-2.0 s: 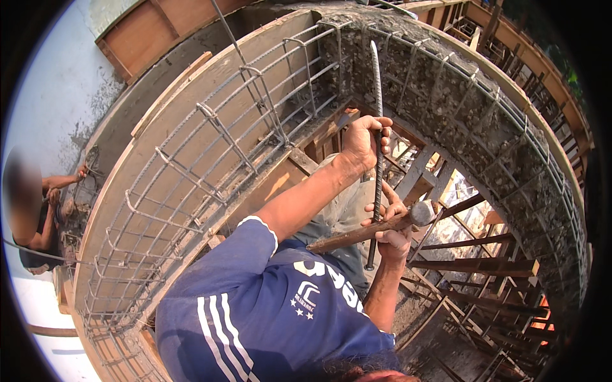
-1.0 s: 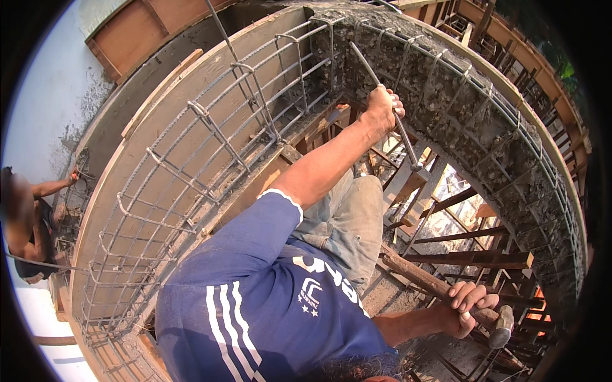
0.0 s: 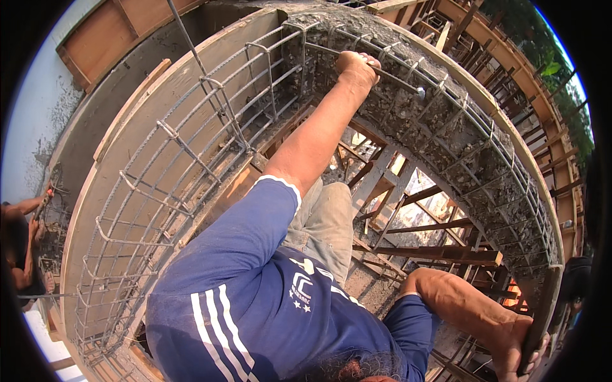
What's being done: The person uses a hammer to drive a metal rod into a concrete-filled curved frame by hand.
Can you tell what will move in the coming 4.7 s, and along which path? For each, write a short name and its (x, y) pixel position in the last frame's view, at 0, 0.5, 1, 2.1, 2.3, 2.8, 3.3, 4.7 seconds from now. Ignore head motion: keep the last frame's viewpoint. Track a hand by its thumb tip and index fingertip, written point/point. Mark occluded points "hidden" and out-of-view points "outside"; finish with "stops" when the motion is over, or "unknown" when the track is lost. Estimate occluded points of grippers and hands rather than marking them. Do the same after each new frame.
steel rebar chisel rod: (367, 65) (357, 62) (359, 66) (356, 69) (356, 62) (355, 65) (344, 74) (368, 83)
wooden-handled sledge hammer: (537, 329) (524, 292) (471, 201) (399, 169) (512, 256) (438, 181) (386, 152) (436, 229)
left hand: (352, 54)/(353, 53) (346, 55)/(345, 53) (346, 52)/(347, 53) (345, 59)/(347, 59) (345, 54)/(348, 54) (345, 56)/(349, 55) (344, 73)/(349, 72) (352, 72)/(373, 83)
right hand: (533, 336)/(539, 328) (541, 298)/(540, 296) (440, 200)/(446, 200) (374, 163)/(381, 165) (515, 237)/(514, 245) (406, 191)/(410, 193) (365, 155)/(367, 157) (407, 230)/(411, 231)

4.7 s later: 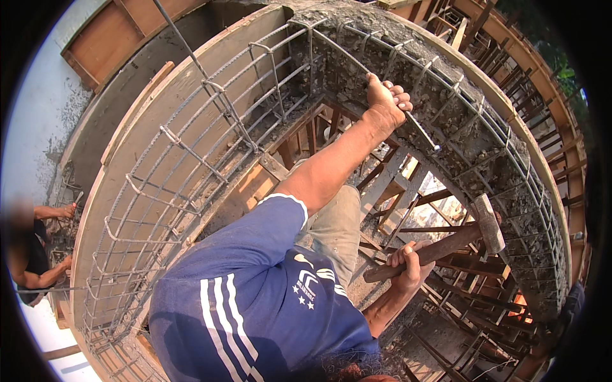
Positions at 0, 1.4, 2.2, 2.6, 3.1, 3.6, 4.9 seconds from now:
steel rebar chisel rod: (382, 86) (367, 60) (367, 68) (363, 82) (364, 92) (376, 114) (380, 86)
wooden-handled sledge hammer: (442, 248) (432, 202) (483, 244) (394, 174) (391, 225) (437, 247) (469, 296)
left hand: (364, 73)/(387, 86) (353, 62)/(366, 64) (357, 60)/(370, 65) (354, 75)/(371, 86) (356, 92)/(376, 100) (374, 115)/(391, 124) (373, 82)/(380, 83)
right hand: (411, 246)/(417, 247) (404, 216)/(411, 213) (450, 216)/(455, 222) (373, 184)/(374, 189) (370, 235)/(371, 238) (409, 246)/(412, 249) (464, 275)/(462, 269)

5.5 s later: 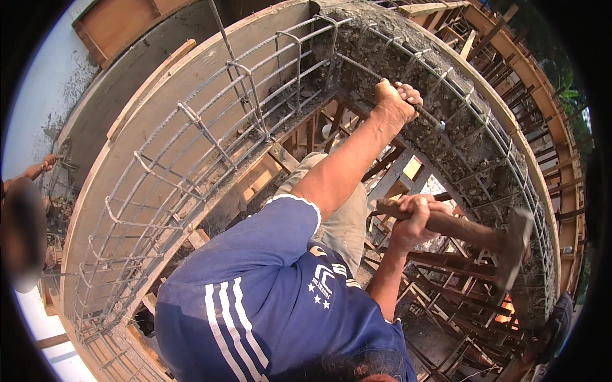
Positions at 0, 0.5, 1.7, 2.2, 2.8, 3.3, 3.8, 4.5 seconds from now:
steel rebar chisel rod: (393, 87) (390, 83) (380, 83) (377, 90) (344, 110) (351, 80) (299, 139) (264, 154)
wooden-handled sledge hammer: (459, 228) hidden (540, 318) (378, 217) (359, 216) (354, 215) (347, 218) (347, 216)
left hand: (378, 80)/(392, 86) (373, 76)/(389, 80) (374, 78)/(385, 81) (369, 83)/(386, 91) (351, 128)/(358, 144) (352, 122)/(354, 142) (270, 181)/(261, 192) (260, 166)/(254, 173)

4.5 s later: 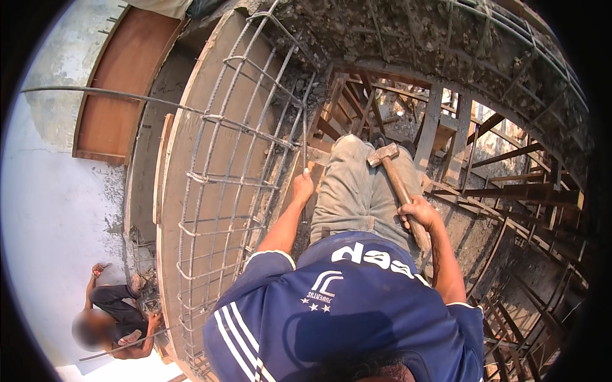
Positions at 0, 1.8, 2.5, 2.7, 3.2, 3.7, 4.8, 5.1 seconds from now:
steel rebar chisel rod: (305, 158) (306, 153) (305, 163) (319, 153) (335, 117) (329, 110) (339, 126) (342, 120)
wooden-handled sledge hammer: (401, 193) (401, 191) (405, 195) (411, 184) (526, 289) (417, 183) (424, 188) (430, 184)
left hand: (305, 170)/(305, 178) (310, 168)/(309, 175) (302, 171)/(311, 183) (315, 149)/(323, 156) (329, 111)/(338, 116) (323, 106)/(330, 110) (336, 121)/(349, 129) (340, 115)/(349, 124)
right hand: (400, 210)/(403, 213) (401, 211)/(403, 212) (401, 223)/(402, 213) (401, 224)/(404, 210) (524, 289)/(537, 275) (407, 208)/(410, 205) (413, 194)/(417, 195) (414, 198)/(415, 208)

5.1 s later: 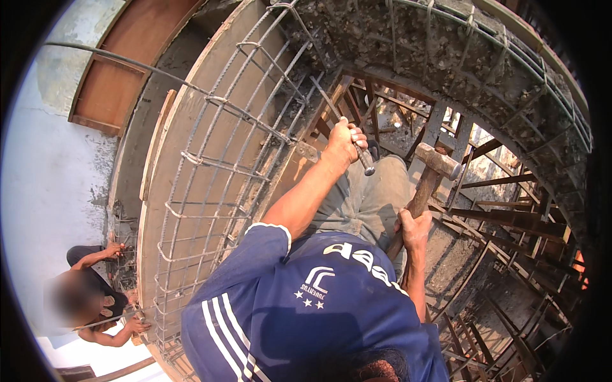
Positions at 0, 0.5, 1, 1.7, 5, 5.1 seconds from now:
steel rebar chisel rod: (343, 121) (340, 118) (336, 112) (290, 125) (300, 40) (307, 39)
wooden-handled sledge hammer: (421, 196) (496, 244) (392, 195) (403, 206) hidden (351, 67)
left hand: (341, 116)/(350, 126) (337, 112)/(345, 120) (330, 102)/(341, 108) (266, 133)/(291, 121) (326, 39)/(308, 51) (325, 40)/(314, 53)
right hand: (404, 207)/(403, 217) (461, 238)/(468, 239) (382, 208)/(385, 204) (395, 205)/(395, 208) unknown

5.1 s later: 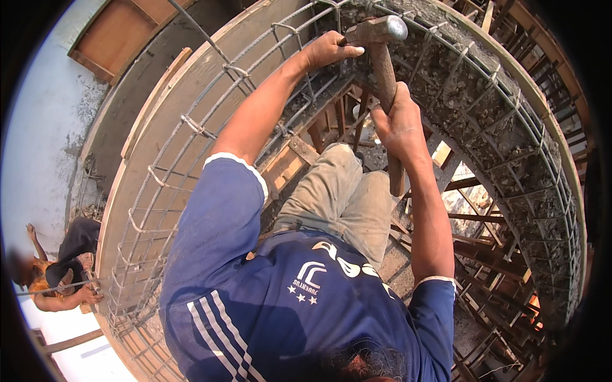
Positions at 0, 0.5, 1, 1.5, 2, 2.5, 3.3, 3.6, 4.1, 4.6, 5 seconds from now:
steel rebar chisel rod: (341, 43) (345, 137) (371, 114) (313, 140) (298, 144) (288, 165) (337, 134) (332, 135) (323, 126) (295, 155) (302, 153)
wooden-handled sledge hammer: (386, 86) (369, 223) (373, 219) (374, 220) (376, 222) (377, 221) (479, 314) (378, 229) (456, 303) (380, 218) (383, 226)
left hand: (359, 50)/(343, 58) (370, 172)/(366, 166) (405, 147)/(388, 136) (314, 167)/(318, 157) (278, 180)/(280, 168) (286, 163)/(290, 154) (334, 125)/(332, 126) (330, 129)/(327, 129) (315, 119)/(318, 121) (291, 151)/(292, 144) (297, 147)/(303, 150)
right hand: (390, 100)/(402, 98) (363, 228)/(366, 224) (366, 219)/(367, 217) (365, 218)/(367, 217) (367, 218)/(368, 218) (370, 223)/(372, 218) (486, 355)/(506, 333) (382, 237)/(385, 234) (459, 369)/(468, 346) (368, 228)/(373, 218) (373, 238)/(377, 225)

